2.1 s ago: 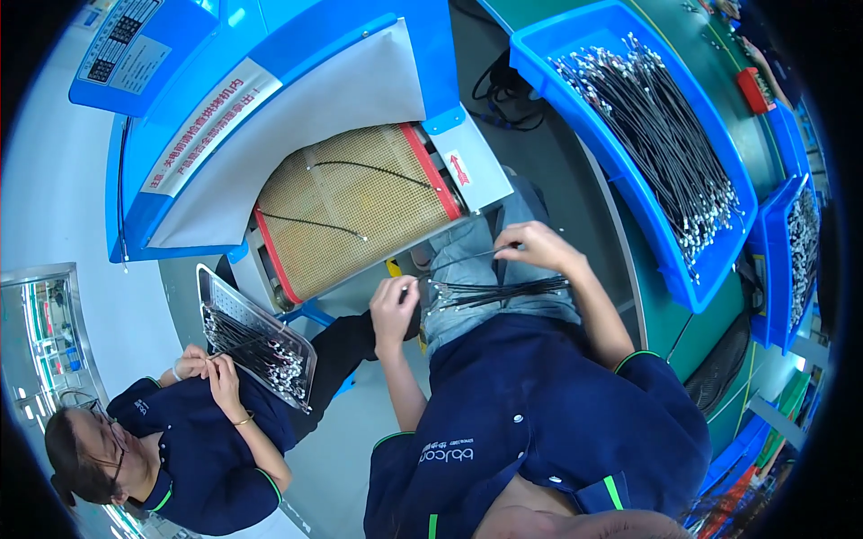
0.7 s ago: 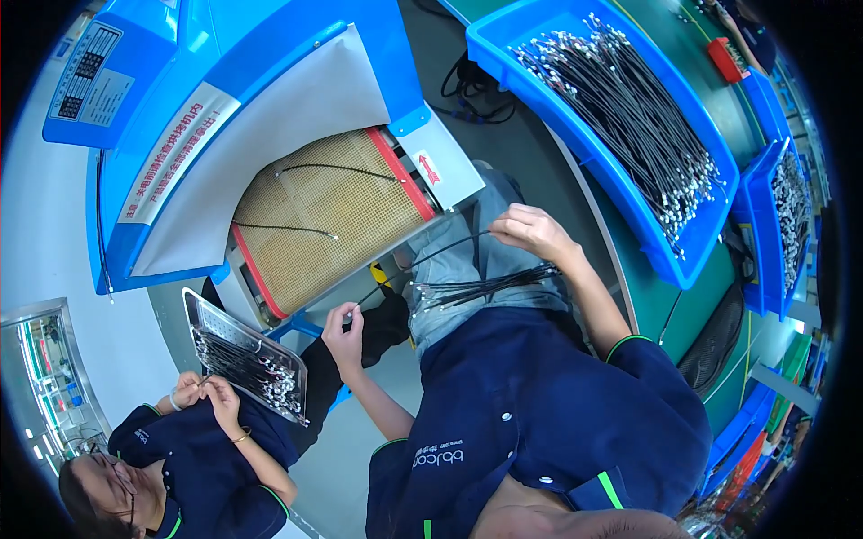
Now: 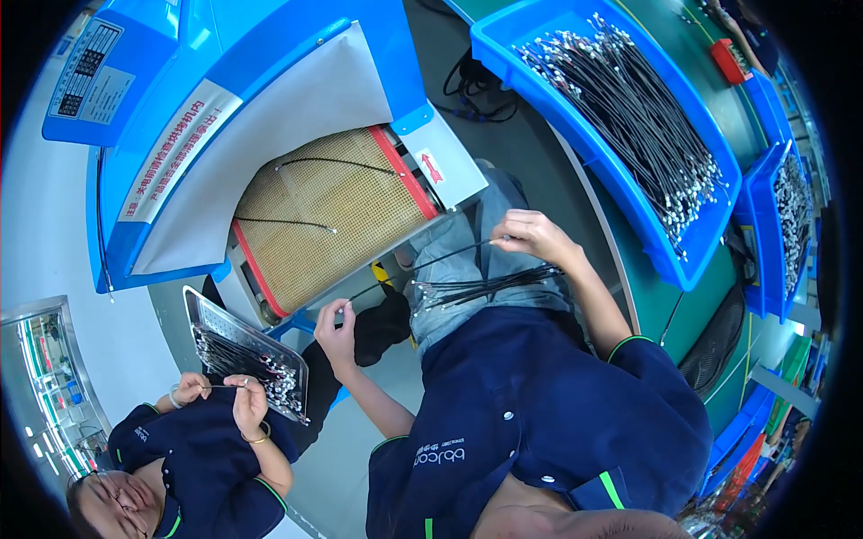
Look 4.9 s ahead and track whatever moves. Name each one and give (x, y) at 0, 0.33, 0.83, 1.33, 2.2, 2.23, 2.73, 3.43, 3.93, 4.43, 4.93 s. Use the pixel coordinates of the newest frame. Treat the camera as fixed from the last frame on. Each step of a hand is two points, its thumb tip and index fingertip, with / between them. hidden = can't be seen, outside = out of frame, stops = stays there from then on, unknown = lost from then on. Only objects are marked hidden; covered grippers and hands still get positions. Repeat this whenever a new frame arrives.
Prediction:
black cable with metal ends: (417, 267) (405, 253) (331, 197) (336, 169) stops
left hand: (346, 304)/(343, 302) (337, 282)/(333, 279) (299, 200)/(296, 197) (317, 216)/(310, 204) (417, 529)/(414, 530) (413, 522)/(410, 526) (428, 527)/(413, 527) (437, 523)/(425, 518) (429, 515)/(410, 522) outside (380, 490)/(343, 511)
right hand: (495, 245)/(497, 237) (491, 245)/(493, 236) (424, 222)/(425, 213) (480, 256)/(478, 250) (503, 283)/(500, 277) (504, 283)/(500, 277) (504, 284)/(502, 277) (506, 284)/(503, 277) (510, 291)/(509, 283) (515, 284)/(511, 277) (509, 273)/(506, 264)

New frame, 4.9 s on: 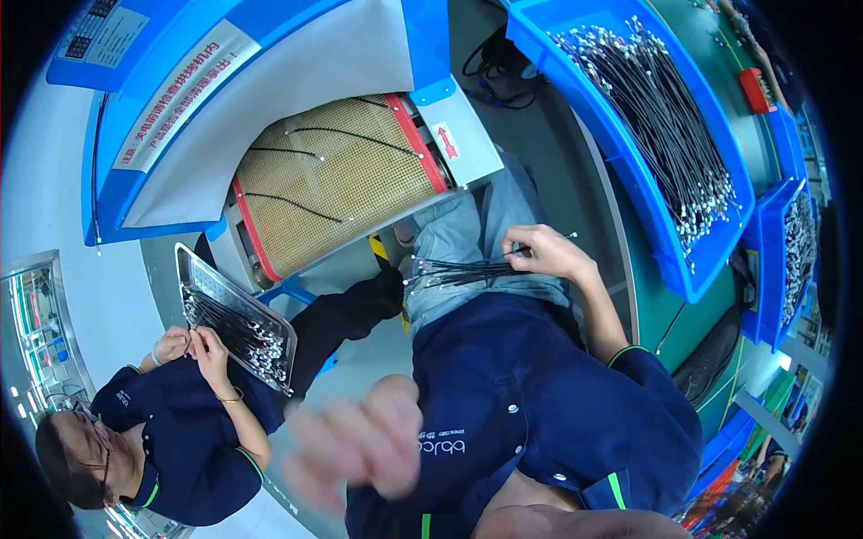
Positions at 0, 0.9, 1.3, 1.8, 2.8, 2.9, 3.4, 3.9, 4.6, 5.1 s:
black cable with metal ends: (488, 260) (474, 230) (482, 230) (492, 245) (494, 233) (491, 232) (488, 231) (445, 226) (436, 228) (436, 231)
left hand: (373, 480)/(332, 502) (380, 257)/(380, 249) (407, 256)/(410, 251) (443, 258)/(446, 253) (442, 252)/(439, 241) (443, 252)/(441, 243) (439, 253)/(438, 246) (366, 265)/(363, 261) (357, 272)/(353, 268) (355, 274)/(351, 270)
right hand: (514, 260)/(512, 251) (537, 228)/(537, 215) (504, 232)/(496, 221) (465, 255)/(460, 245) (457, 254)/(456, 243) (457, 254)/(456, 242) (464, 245)/(464, 236) (517, 223)/(511, 211) stops

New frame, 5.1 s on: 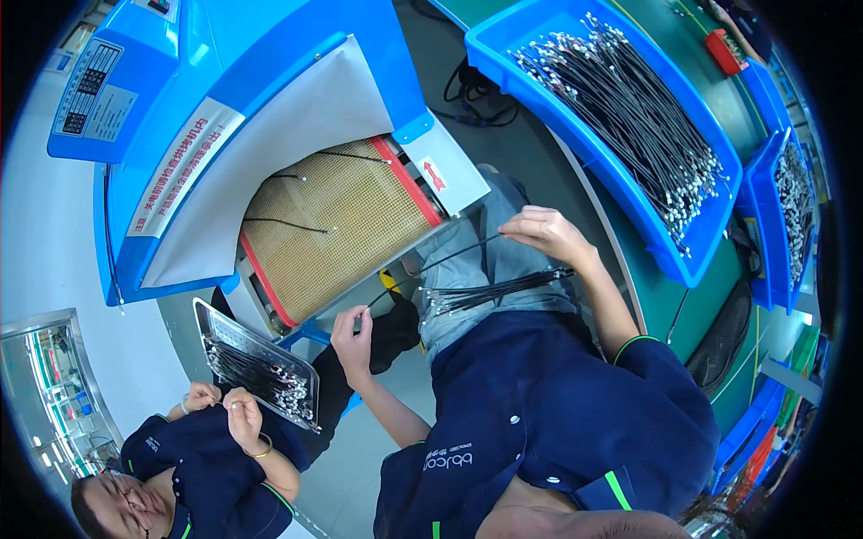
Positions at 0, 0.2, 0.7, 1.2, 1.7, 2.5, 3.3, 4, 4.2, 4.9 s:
black cable with metal ends: (436, 261) (435, 263) (430, 265) (346, 236) (328, 206) (358, 188) stops
black cable with metal ends: hidden hidden hidden hidden hidden hidden (482, 275) (491, 258) stops
left hand: (366, 311)/(362, 308) (366, 313)/(362, 310) (367, 312)/(363, 309) (325, 241)/(322, 238) (307, 206)/(302, 197) (430, 304)/(424, 285) (425, 305)/(425, 301) (447, 286)/(446, 282) (446, 282)/(443, 276) (451, 287)/(450, 280)
right hand: (508, 239)/(506, 230) (509, 243)/(508, 234) (508, 246)/(511, 238) (465, 230)/(468, 223) (432, 229)/(430, 215) (500, 288)/(499, 281) (505, 274)/(499, 267) (472, 277)/(467, 270) (465, 273)/(462, 265) (463, 280)/(461, 272)

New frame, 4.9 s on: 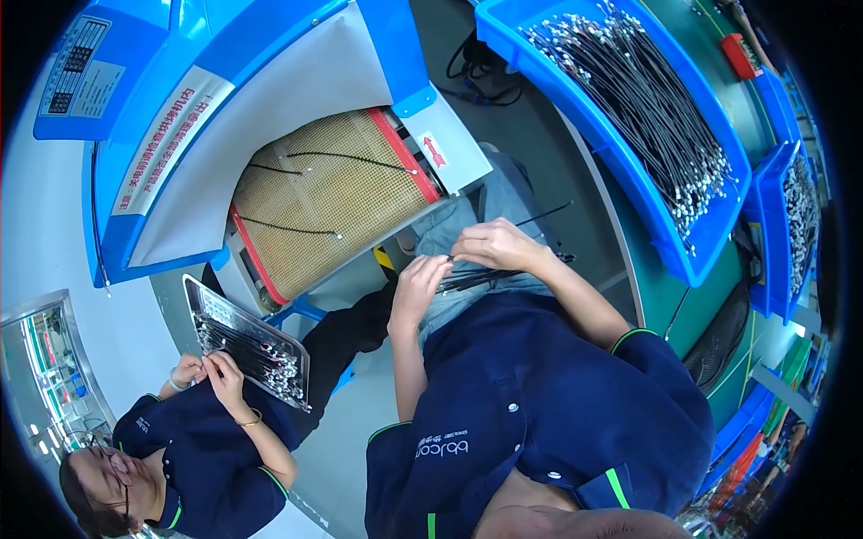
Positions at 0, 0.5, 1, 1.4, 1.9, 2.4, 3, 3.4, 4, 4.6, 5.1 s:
black cable with metal ends: (492, 237) (492, 243) (489, 240) (460, 228) (449, 232) (442, 238) (383, 207) (357, 182) (360, 169) stops
left hand: (447, 267)/(447, 260) (441, 265)/(438, 260) (438, 265)/(435, 259) (381, 274)/(378, 271) (366, 282)/(362, 279) (361, 283)/(358, 280) (315, 229)/(311, 226) (298, 193)/(294, 189) (387, 250)/(385, 237) (403, 281)/(405, 275) (429, 270)/(429, 264)
right hand: (460, 261)/(459, 253) (458, 262)/(457, 255) (466, 254)/(461, 247) (508, 220)/(508, 212) (510, 215)/(507, 206) (508, 221)/(508, 213) (464, 205)/(469, 198) (423, 193)/(427, 184) (494, 257)/(490, 249) (520, 241)/(514, 231) (491, 245)/(484, 236)

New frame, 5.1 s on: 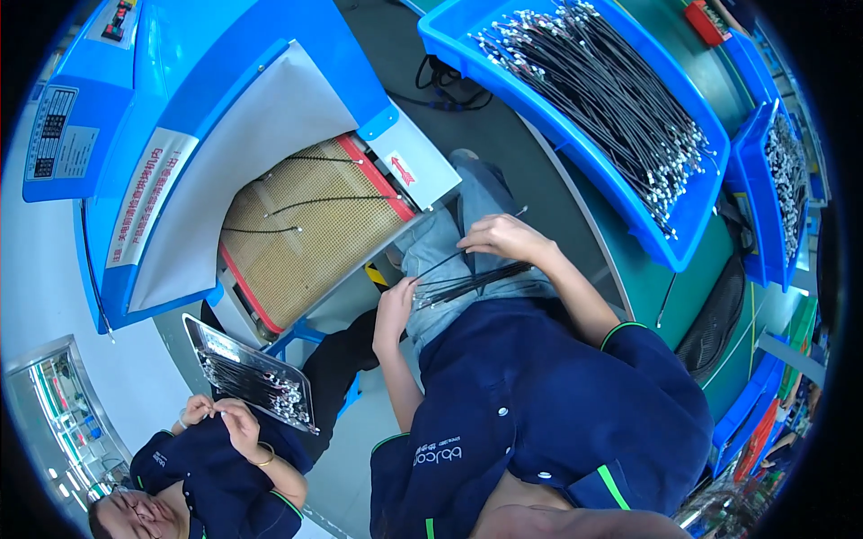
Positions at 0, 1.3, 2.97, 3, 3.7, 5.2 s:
black cable with metal ends: (458, 253) (471, 278) (463, 264) (464, 264) (474, 259) (479, 269)
left hand: (415, 285)/(415, 279) (613, 517)/(629, 490) (427, 294)/(422, 289) (424, 295)/(419, 291) (424, 292)/(422, 288) (440, 290)/(438, 287)
right hand: (470, 254)/(463, 246) (503, 265)/(499, 262) (476, 265)/(467, 259) (476, 264)/(467, 258) (464, 274)/(458, 269) (460, 284)/(457, 277)

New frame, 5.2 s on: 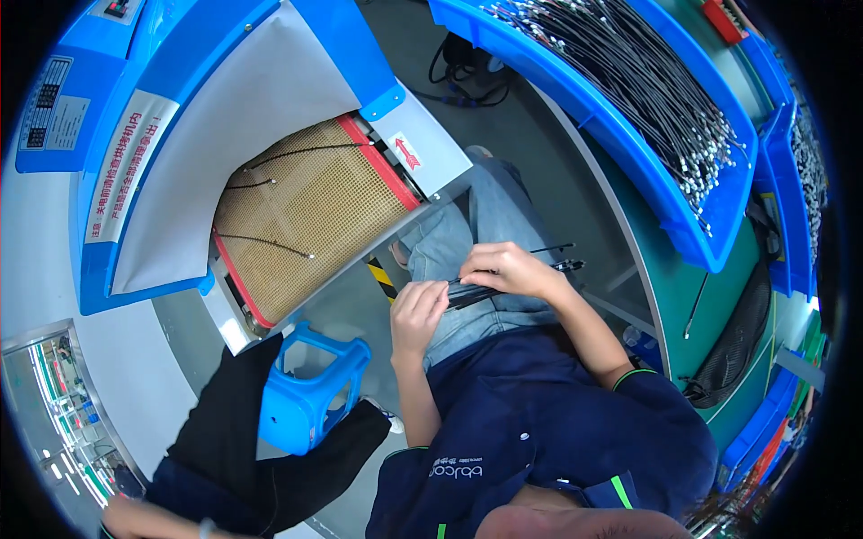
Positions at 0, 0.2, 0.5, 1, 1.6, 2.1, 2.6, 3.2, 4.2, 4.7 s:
black cable with metal ends: (489, 265) (481, 264) (454, 250) (447, 249) (443, 258) (440, 264) (430, 265) (346, 206) (376, 190) (376, 190)
left hand: (444, 289)/(442, 285) (421, 291)/(420, 287) (373, 304)/(369, 300) (363, 309)/(359, 306) (360, 312)/(356, 308) (358, 315)/(353, 311) (350, 309)/(346, 306) (280, 230)/(279, 230) (434, 286)/(429, 263) (470, 298)/(464, 270)
right hand: (467, 283)/(464, 275) (478, 274)/(476, 264) (516, 243)/(512, 234) (513, 239)/(511, 230) (511, 242)/(512, 235) (509, 251)/(510, 244) (504, 251)/(509, 245) (421, 212)/(426, 205) (489, 280)/(476, 239) unknown

